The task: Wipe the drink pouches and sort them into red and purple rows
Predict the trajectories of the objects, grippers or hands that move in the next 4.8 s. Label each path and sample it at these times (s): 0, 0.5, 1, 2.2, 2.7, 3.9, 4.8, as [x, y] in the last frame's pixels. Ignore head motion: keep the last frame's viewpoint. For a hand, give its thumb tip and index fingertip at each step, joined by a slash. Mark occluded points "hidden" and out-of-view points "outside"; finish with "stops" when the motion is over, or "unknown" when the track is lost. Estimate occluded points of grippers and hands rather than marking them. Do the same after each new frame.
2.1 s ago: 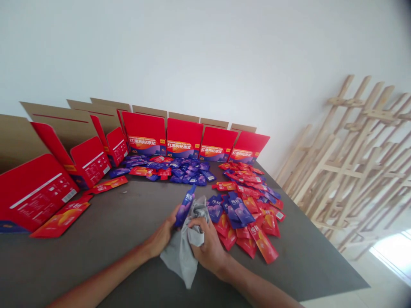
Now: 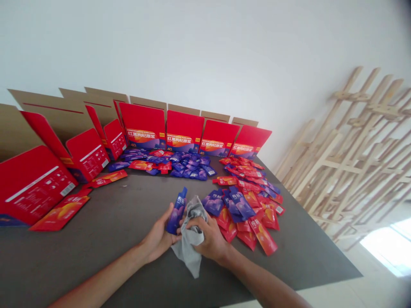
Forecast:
grey wiping cloth: [191, 237] [185, 252] [191, 255] [188, 246] [190, 228] [193, 229] [188, 235]
purple drink pouch: [177, 212] [194, 195] hidden [246, 202] stops
purple drink pouch: hidden hidden hidden [153, 172] [181, 195] [186, 213] [187, 208]
left hand: [177, 204]/[183, 217] [192, 190]/[200, 197] unknown
right hand: [187, 238]/[184, 230] [176, 272]/[168, 259] [173, 270]/[166, 255] [174, 270]/[168, 255] [193, 225]/[187, 215] [191, 226]/[185, 218] [185, 240]/[176, 232]

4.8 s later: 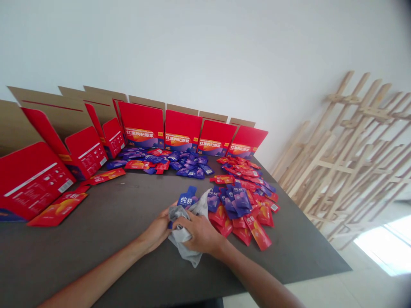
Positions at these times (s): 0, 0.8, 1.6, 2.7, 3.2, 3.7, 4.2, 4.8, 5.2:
grey wiping cloth: [185, 231] [175, 262] [178, 254] [185, 239] [199, 220] [184, 235] [175, 246] [166, 263] [169, 260]
purple drink pouch: [184, 205] [194, 202] stops
purple drink pouch: hidden hidden [182, 172] [191, 206] [184, 210] [181, 203] [171, 205] [189, 207] [186, 206]
left hand: [186, 213]/[190, 205] [195, 204]/[194, 196] [189, 178]/[190, 172] [182, 216]/[186, 213] [185, 217]/[185, 201] [179, 213]/[184, 209] [173, 199]/[173, 195] [198, 197]/[196, 191] [221, 187]/[220, 181]
right hand: [181, 237]/[172, 228] [171, 291]/[160, 279] [169, 283]/[161, 268] [178, 245]/[170, 236] [200, 213]/[196, 205] [178, 244]/[172, 234] [175, 274]/[165, 262] [163, 306]/[149, 298] outside/[149, 296]

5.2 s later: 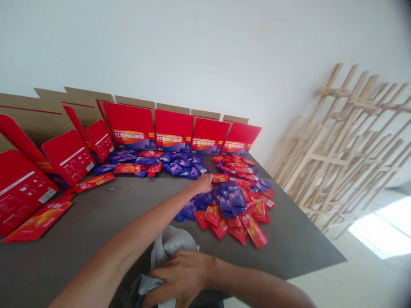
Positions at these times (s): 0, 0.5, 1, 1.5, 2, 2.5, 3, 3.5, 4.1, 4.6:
grey wiping cloth: [164, 265] [163, 266] [163, 263] [164, 259] [180, 237] [174, 255] [184, 232] [175, 247] [164, 262] [163, 262]
purple drink pouch: hidden hidden [191, 174] [185, 169] [173, 215] [176, 215] [162, 217] [172, 209] [177, 198] [196, 201]
left hand: [217, 186]/[216, 180] [218, 187]/[219, 182] [198, 180]/[198, 175] [189, 170]/[188, 169] [166, 220]/[170, 216] [169, 220]/[175, 215] [168, 214]/[172, 209] [171, 217]/[170, 214] [180, 199]/[182, 190] [197, 206]/[195, 205]
right hand: outside/[143, 305] outside/[144, 302] outside/[146, 296] [161, 302]/[149, 287] [180, 238]/[172, 226] [167, 269]/[158, 259] [186, 228]/[179, 221] [169, 255]/[160, 245] [164, 293]/[151, 283] [165, 293]/[151, 282]

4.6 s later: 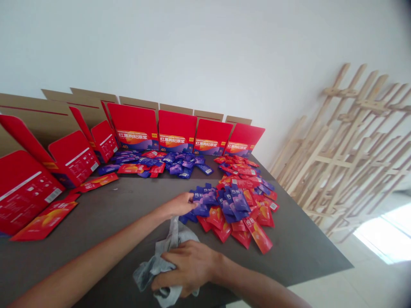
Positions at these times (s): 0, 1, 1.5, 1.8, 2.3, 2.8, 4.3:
grey wiping cloth: [165, 264] [168, 255] [182, 233] [183, 239] [179, 244] [188, 236] [172, 263]
purple drink pouch: hidden [170, 168] [171, 208] [174, 229] [180, 213] [174, 225] [202, 203]
left hand: [200, 207]/[198, 206] [173, 171]/[181, 167] [168, 208]/[173, 203] [166, 215]/[182, 220] [172, 218]/[179, 211] [178, 219]/[179, 208] [207, 206]/[207, 193]
right hand: [167, 296]/[154, 284] [168, 284]/[158, 271] [186, 231]/[178, 221] [182, 232]/[175, 223] [176, 244]/[167, 235] [186, 234]/[180, 224] [165, 300]/[154, 287]

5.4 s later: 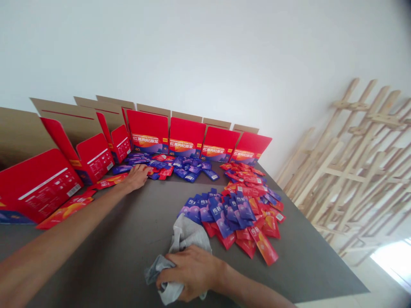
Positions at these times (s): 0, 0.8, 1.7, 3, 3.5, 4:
grey wiping cloth: [177, 258] [177, 257] [177, 257] [188, 265] [183, 252] [190, 250]
purple drink pouch: hidden hidden [154, 159] [176, 229] hidden hidden
left hand: [148, 177]/[153, 171] [158, 178]/[161, 170] [158, 163]/[157, 163] [172, 233]/[181, 231] unknown
right hand: [165, 303]/[158, 286] [165, 299]/[158, 285] [164, 300]/[159, 283] [188, 222]/[192, 221] [171, 274]/[171, 253] [191, 234]/[192, 226]

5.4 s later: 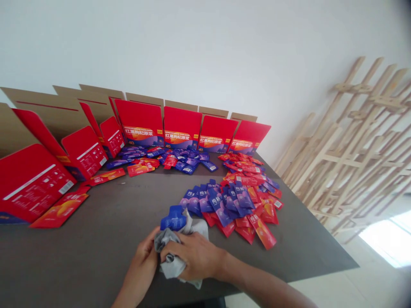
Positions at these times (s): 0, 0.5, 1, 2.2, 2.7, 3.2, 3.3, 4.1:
grey wiping cloth: [178, 255] [173, 281] [185, 290] [194, 270] [198, 242] [194, 246] [201, 248] [178, 260]
purple drink pouch: [173, 224] [150, 230] [198, 229] [176, 227] stops
red drink pouch: [138, 169] [138, 169] [138, 169] [137, 162] [191, 215] [180, 250] [181, 250] [163, 227]
left hand: [171, 236]/[171, 233] [156, 221]/[159, 213] [186, 238]/[205, 231] [141, 166]/[142, 172] [185, 238]/[190, 221] [178, 257]/[184, 232] [174, 246]/[182, 234] [161, 234]/[167, 227]
right hand: [168, 273]/[160, 261] outside outside [198, 261]/[189, 250] [191, 249]/[190, 239] [186, 249]/[184, 237] [200, 225]/[200, 219] [169, 283]/[163, 267]

